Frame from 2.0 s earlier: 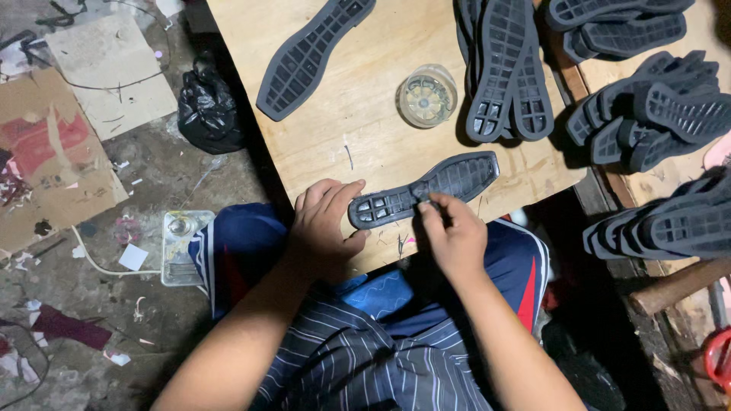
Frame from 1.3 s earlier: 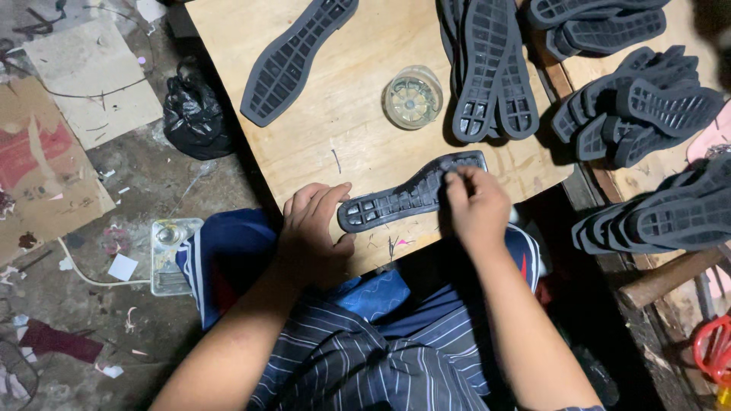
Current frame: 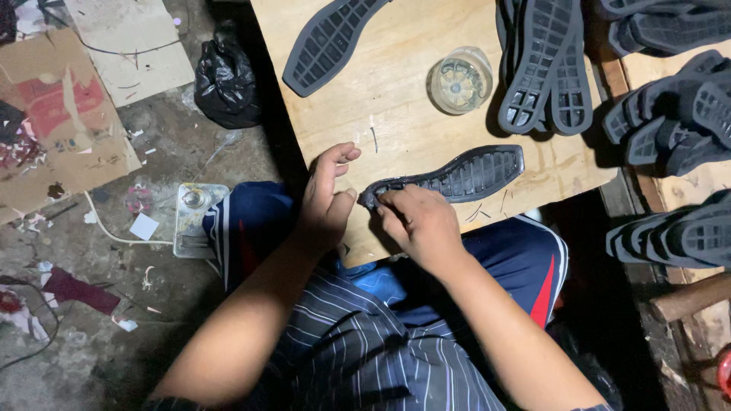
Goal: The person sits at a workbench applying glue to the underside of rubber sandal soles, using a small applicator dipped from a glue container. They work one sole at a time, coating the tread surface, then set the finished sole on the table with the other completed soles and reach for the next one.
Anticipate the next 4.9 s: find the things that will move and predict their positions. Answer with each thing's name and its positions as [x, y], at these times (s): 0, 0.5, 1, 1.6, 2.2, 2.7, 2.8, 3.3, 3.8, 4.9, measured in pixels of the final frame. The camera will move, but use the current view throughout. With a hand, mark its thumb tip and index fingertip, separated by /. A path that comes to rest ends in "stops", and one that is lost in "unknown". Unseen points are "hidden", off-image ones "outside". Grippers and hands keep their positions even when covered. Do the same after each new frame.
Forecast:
small dark glue applicator: [372, 200] [399, 205] [419, 204] [424, 211] [462, 208] [483, 195] [519, 176] [516, 160] [535, 150] [420, 196]
left hand: [349, 194]/[349, 147] [347, 192]/[350, 147] [349, 193]/[360, 157] [379, 229]/[379, 167] [376, 224]/[374, 166] [377, 225]/[373, 169] [377, 224]/[372, 168] [375, 223]/[373, 169] [377, 225]/[373, 168] [376, 220]/[381, 169]
right hand: [386, 208]/[390, 196] [404, 219]/[408, 206] [421, 218]/[432, 210] [431, 225]/[438, 218] [474, 220]/[479, 212] [491, 207]/[495, 201] [523, 188]/[526, 187] [530, 166]/[538, 164] [534, 162]/[540, 163] [421, 211]/[429, 205]

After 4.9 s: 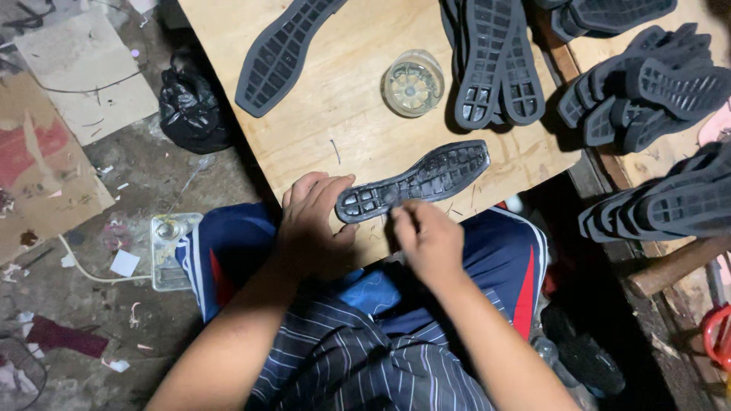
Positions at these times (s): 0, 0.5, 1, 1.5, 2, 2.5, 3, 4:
small dark glue applicator: [393, 200] [358, 212] [344, 212] [353, 213] [416, 204] [418, 169] [516, 189] [518, 185]
black rubber sandal sole: [413, 185] [415, 184] [413, 183] [414, 184] [413, 186] [414, 198] [437, 192] [440, 228]
left hand: [351, 229]/[349, 178] [355, 228]/[350, 174] [354, 227]/[342, 164] [350, 223]/[334, 160] [348, 226]/[346, 174] [367, 245]/[349, 210] [368, 250]/[369, 212] [389, 249]/[387, 205]
right hand: [395, 215]/[403, 208] [371, 220]/[378, 211] [359, 219]/[363, 209] [362, 228]/[368, 217] [432, 211]/[441, 202] [427, 184]/[433, 177] [524, 200]/[526, 198] [527, 198]/[527, 197]

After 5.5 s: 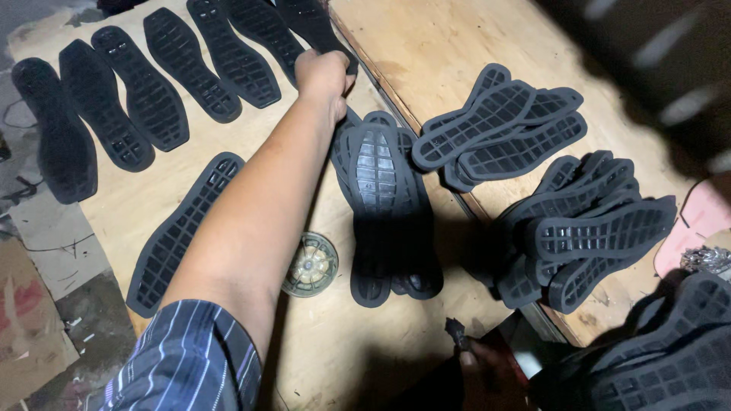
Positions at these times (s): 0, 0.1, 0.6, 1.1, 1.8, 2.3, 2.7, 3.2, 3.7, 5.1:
small dark glue applicator: [456, 332] [455, 333] [465, 325] [469, 315] [335, 265] [339, 243] [374, 310] [368, 312] [391, 309] [342, 266]
black rubber sandal sole: [314, 25] [317, 24] [319, 67] [319, 67] [319, 67] hidden hidden hidden hidden hidden
black rubber sandal sole: [180, 232] [180, 232] [180, 232] [190, 224] [252, 410] [279, 396] [284, 398] [284, 397] [283, 400] [307, 374]
left hand: [347, 53]/[342, 41] [349, 53]/[340, 29] [310, 104]/[286, 72] [182, 282]/[141, 253] outside outside/[230, 407] outside/[234, 407] outside/[233, 409] outside outside/[259, 395]
right hand: [466, 357]/[468, 346] [464, 357]/[467, 346] [474, 344]/[474, 332] [481, 333]/[482, 324] [351, 275]/[347, 258] [351, 256]/[358, 244] [383, 324]/[392, 313] [367, 324]/[376, 317] [402, 326]/[411, 318] [357, 282]/[360, 271]

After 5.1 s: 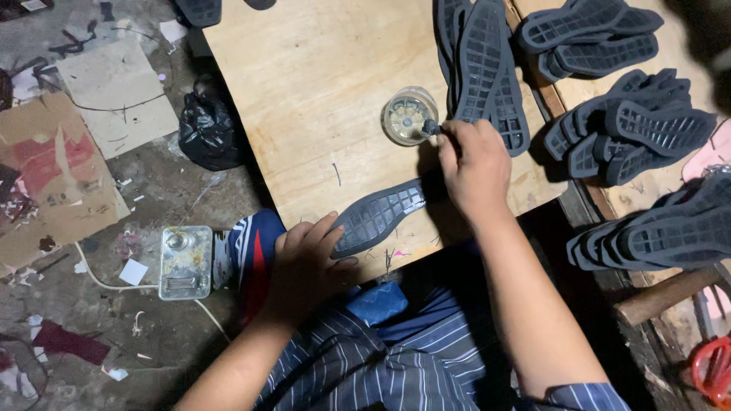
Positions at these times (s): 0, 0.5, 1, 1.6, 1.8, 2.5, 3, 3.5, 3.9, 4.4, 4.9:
small dark glue applicator: [432, 128] [433, 117] [416, 184] [352, 211] [397, 186] [344, 234] [347, 240] [367, 242] [401, 222] [433, 198] [394, 229]
black rubber sandal sole: [391, 209] [391, 206] [397, 204] [399, 197] [395, 201] stops
left hand: [355, 264]/[339, 228] [348, 257]/[343, 225] [349, 260]/[341, 225] [348, 252]/[334, 222] [346, 254]/[320, 217] [298, 238]/[274, 194] [296, 236]/[278, 194] [296, 238]/[279, 196] [295, 239]/[278, 198] stops
right hand: [441, 144]/[447, 133] [443, 126]/[452, 120] [424, 196]/[432, 191] [364, 221]/[371, 213] [399, 197]/[407, 190] [348, 243]/[354, 233] [356, 256]/[362, 246] [381, 254]/[387, 247] [409, 235]/[415, 227] [437, 210]/[446, 208] [403, 244]/[409, 235]

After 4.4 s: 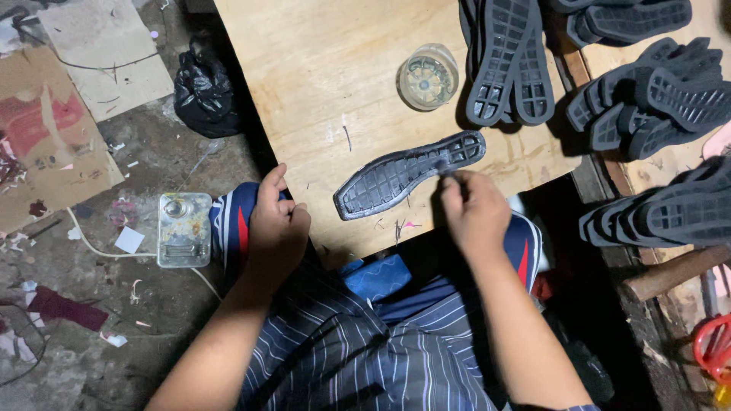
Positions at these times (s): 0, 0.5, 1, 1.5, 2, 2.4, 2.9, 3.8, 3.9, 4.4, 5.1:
small dark glue applicator: [445, 170] [404, 201] [348, 217] [358, 214] [426, 174] [465, 157] [456, 144] [483, 165] [482, 162] [457, 165] [385, 212]
left hand: [302, 208]/[283, 166] [301, 209]/[288, 168] [300, 207]/[290, 168] [300, 209]/[291, 169] [300, 210]/[286, 170] [344, 219]/[296, 172] [372, 231]/[340, 179] [367, 224]/[339, 179] [368, 224]/[338, 180] [364, 225]/[340, 178] [333, 217]/[324, 173]
right hand: [449, 182]/[457, 180] [413, 216]/[419, 207] [359, 234]/[364, 221] [366, 224]/[374, 213] [428, 183]/[435, 176] [463, 169]/[471, 165] [459, 156]/[467, 152] [494, 176]/[499, 172] [486, 178]/[491, 173] [463, 180]/[470, 174] [398, 231]/[398, 220]

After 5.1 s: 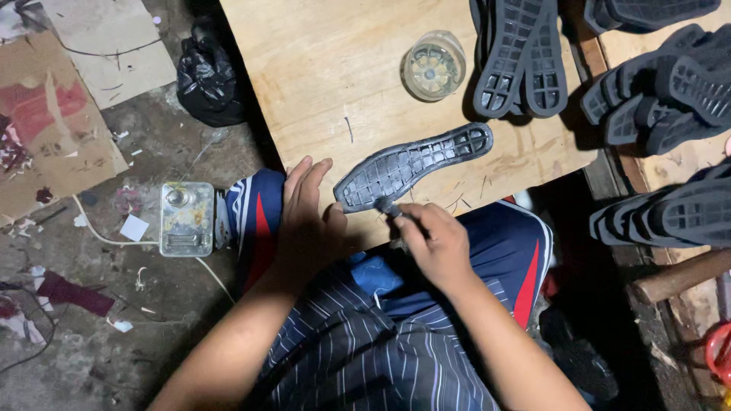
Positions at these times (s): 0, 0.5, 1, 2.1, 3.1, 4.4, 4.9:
small dark glue applicator: [387, 207] [348, 198] [465, 147] [506, 197] [469, 207] [482, 185] [547, 182]
black rubber sandal sole: [411, 163] [412, 160] [412, 164] [514, 69] outside outside outside
black rubber sandal sole: [508, 55] [508, 55] [508, 55] [508, 55] [508, 55] [522, 25] [478, 160]
left hand: [334, 211]/[325, 165] [308, 204]/[306, 160] [355, 214]/[343, 171] [447, 123]/[457, 53] outside [509, 118]/[485, 46] [406, 213]/[425, 172]
right hand: [400, 225]/[400, 214] [357, 206]/[361, 193] [457, 159]/[465, 156] [515, 213]/[512, 205] [478, 225]/[476, 218] [490, 201]/[488, 196] [545, 196]/[543, 190]

